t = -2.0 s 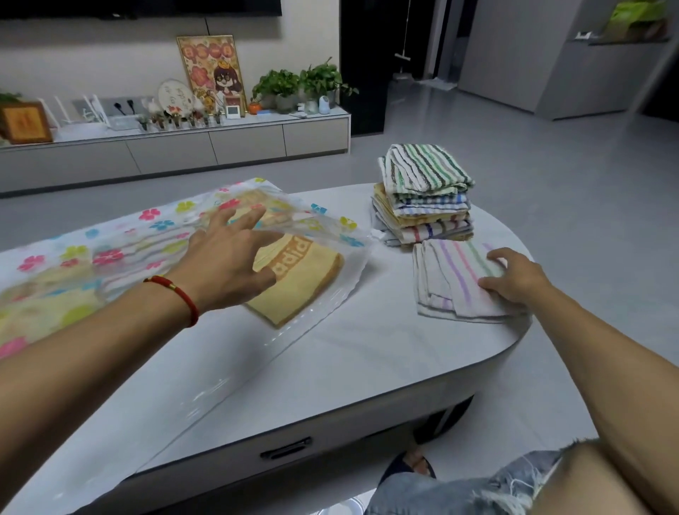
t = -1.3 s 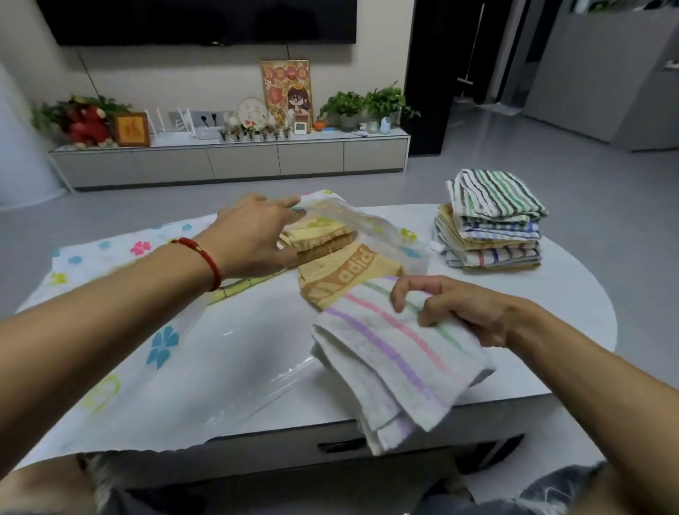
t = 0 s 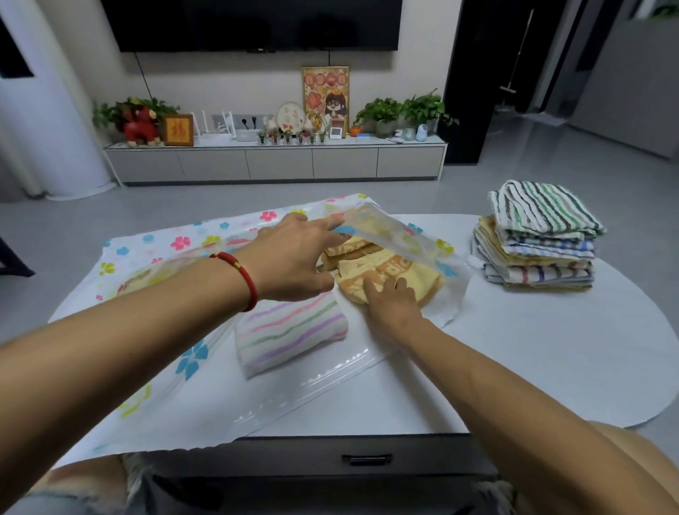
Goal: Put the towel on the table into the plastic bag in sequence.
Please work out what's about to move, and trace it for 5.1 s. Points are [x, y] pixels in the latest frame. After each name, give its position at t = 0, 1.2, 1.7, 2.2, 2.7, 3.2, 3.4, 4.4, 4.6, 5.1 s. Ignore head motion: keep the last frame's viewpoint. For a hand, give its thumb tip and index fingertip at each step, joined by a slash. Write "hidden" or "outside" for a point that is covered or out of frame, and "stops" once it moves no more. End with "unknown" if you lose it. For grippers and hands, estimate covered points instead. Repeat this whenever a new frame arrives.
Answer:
clear flower-print plastic bag: [253, 310] [308, 271] [243, 296] [228, 299] [232, 304] [246, 306] [247, 304] [250, 308] [256, 294] [335, 275]
green striped towel: [545, 209] [547, 224] [414, 363] [204, 291] [204, 337] [211, 334] [203, 352] [195, 365] stops
blue striped towel: [546, 245] [546, 245] [546, 245] [546, 245] [546, 245] [546, 245] [546, 245] [546, 245] [546, 245] [532, 223]
left hand: [333, 274]/[350, 234] [341, 265]/[349, 244] [203, 342]/[212, 261] [150, 366]/[127, 241] [152, 391]/[127, 277] [139, 396]/[132, 289] [143, 394]/[137, 288] [321, 327]/[326, 285] [362, 323]/[363, 290] [386, 279]/[376, 247]
right hand: [373, 308]/[374, 276] [567, 218]/[565, 208] [445, 359]/[401, 310] [167, 322]/[195, 284] [163, 380]/[184, 329] [150, 385]/[128, 368] [197, 395]/[175, 366] [402, 339]/[394, 338] [518, 268]/[508, 263] [560, 232]/[582, 220]

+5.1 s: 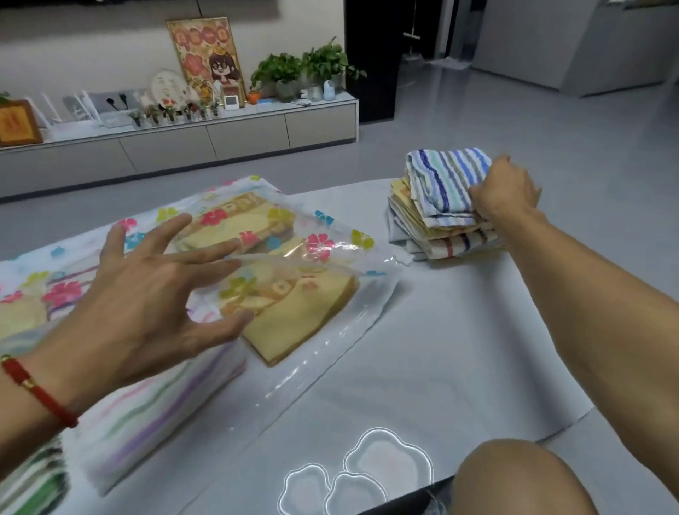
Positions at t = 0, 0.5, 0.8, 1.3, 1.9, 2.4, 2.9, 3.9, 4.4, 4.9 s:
clear flower-print plastic bag: [170, 329] [36, 407] [23, 426] [15, 402] [109, 370] [185, 330] [132, 360] outside outside [10, 432]
blue striped towel: [448, 183] [472, 278] [231, 450] [264, 271] [288, 283] [288, 283] [288, 283] [288, 283] [288, 283] [275, 282]
yellow adidas towel: [424, 218] [424, 218] [424, 218] [424, 218] [424, 218] [445, 192] [472, 225] [154, 332] [175, 348] [199, 328]
left hand: [252, 316]/[243, 262] [227, 279]/[211, 204] [214, 266]/[210, 199] [194, 246]/[190, 174] [271, 300]/[269, 245] [299, 268]/[306, 228] [220, 327]/[241, 276] outside/[10, 211] [25, 376]/[47, 243] [114, 397]/[147, 287]
right hand: [479, 187]/[500, 169] [479, 229]/[434, 193] [286, 369]/[247, 325] [277, 275]/[303, 238] [439, 235]/[432, 241] [470, 189]/[481, 170] [494, 201]/[463, 181] [131, 364]/[132, 329] [152, 371]/[170, 338] [283, 330]/[291, 307]

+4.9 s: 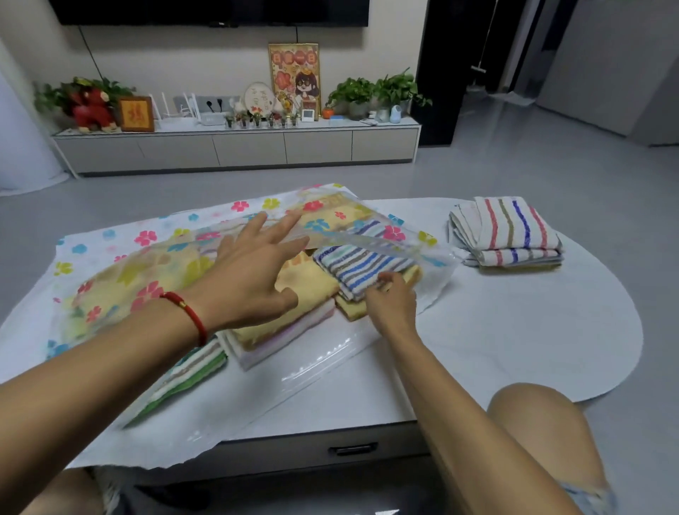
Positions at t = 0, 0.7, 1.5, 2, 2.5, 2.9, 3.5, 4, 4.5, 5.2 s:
clear flower-print plastic bag: [239, 303] [251, 294] [278, 273] [229, 304] [219, 304] [219, 296] [220, 298] [231, 294] [233, 286] [300, 261]
blue striped towel: [361, 260] [359, 241] stops
yellow adidas towel: [289, 295] [289, 295] [289, 295] [289, 295] [289, 295] [289, 295] [289, 295] [274, 288] [272, 303] [272, 303]
white towel with red, blue and brown stripes: [509, 228] [509, 228] [503, 233] [429, 363] [178, 329] [138, 287] [138, 335] [160, 327] stops
gray towel: [463, 246] [463, 246] [463, 246] [463, 246] [463, 246] [463, 246] [463, 246] [463, 246] [463, 246] [494, 235]
left hand: [293, 296]/[312, 238] [337, 283]/[340, 245] [329, 271]/[335, 242] [235, 365]/[239, 325] [149, 376]/[160, 293] [114, 328]/[129, 249] [139, 358]/[148, 274] [178, 351]/[192, 284] [327, 316]/[326, 291] [364, 254]/[358, 217]
right hand: [369, 292]/[373, 279] [445, 263]/[439, 266] [519, 228]/[518, 220] [452, 325]/[424, 296] [257, 287]/[243, 259] [155, 281]/[186, 245] [151, 360]/[176, 331] [272, 328]/[274, 296] [463, 287]/[449, 287] [510, 237]/[528, 226]

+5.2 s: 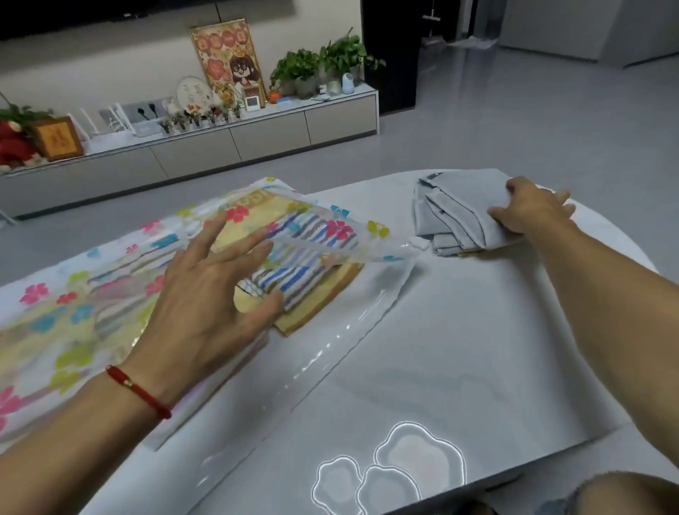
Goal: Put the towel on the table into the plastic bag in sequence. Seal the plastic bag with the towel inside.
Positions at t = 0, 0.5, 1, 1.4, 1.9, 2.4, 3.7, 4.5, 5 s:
clear flower-print plastic bag: [186, 324] [114, 374] [73, 414] [60, 415] [99, 401] [83, 415] [11, 442] [142, 369] [124, 392]
gray towel: [469, 210] [520, 281] [170, 357] [217, 277] [223, 308] stops
yellow adidas towel: [475, 253] [475, 253] [475, 253] [475, 253] [499, 263] [473, 309] [76, 362] stops
small white sealing clip: [419, 243] [419, 243] [419, 243] [419, 243] [419, 243] [419, 243] [419, 243] [419, 243] [443, 304]
left hand: [282, 290]/[271, 236] [222, 321]/[225, 267] [142, 265]/[151, 206] [136, 277]/[153, 213] [205, 305]/[212, 247] [140, 369]/[154, 285] outside/[12, 342] [94, 483]/[128, 426] outside/[242, 511]
right hand: [489, 209]/[508, 191] [541, 254]/[524, 229] [211, 325]/[191, 284] [217, 308]/[230, 277] [537, 274]/[539, 262] [481, 307]/[483, 283] [194, 370]/[191, 326] [302, 468]/[315, 418] [464, 328]/[467, 336]

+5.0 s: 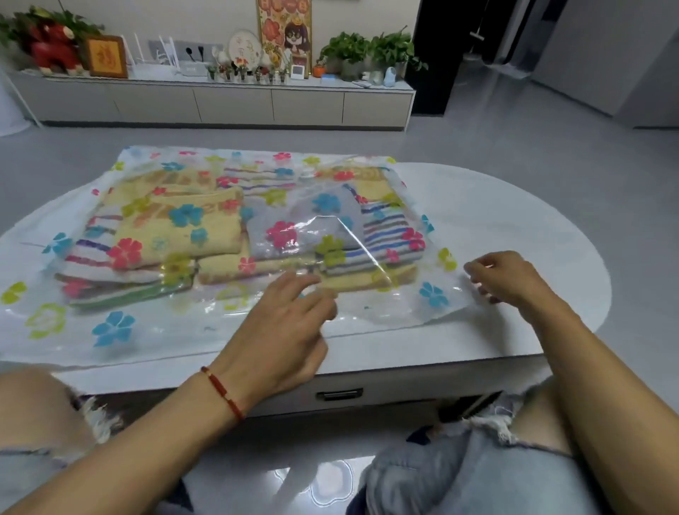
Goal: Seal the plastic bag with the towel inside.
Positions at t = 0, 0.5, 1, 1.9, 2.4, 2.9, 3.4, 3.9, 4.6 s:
clear flower-print plastic bag: [239, 250] [270, 239] [292, 237] [281, 242] [275, 242] [277, 240] [262, 242] [272, 244] [274, 249]
small white sealing clip: [451, 244] [467, 294] [468, 298] hidden hidden hidden hidden hidden hidden
left hand: [312, 336]/[324, 325] [465, 297]/[454, 287] [454, 301]/[451, 299] [416, 301]/[412, 307] [383, 298]/[382, 297] [350, 310]/[343, 308] [277, 322]/[272, 313] [144, 349]/[148, 346] [15, 355]/[17, 354]
right hand: [470, 269]/[469, 278] [463, 288]/[475, 292] [463, 280]/[472, 291] [472, 284]/[488, 298] [469, 269]/[479, 271] [412, 300]/[404, 301] [342, 335]/[334, 301] [331, 334]/[302, 318] [195, 356]/[176, 338]

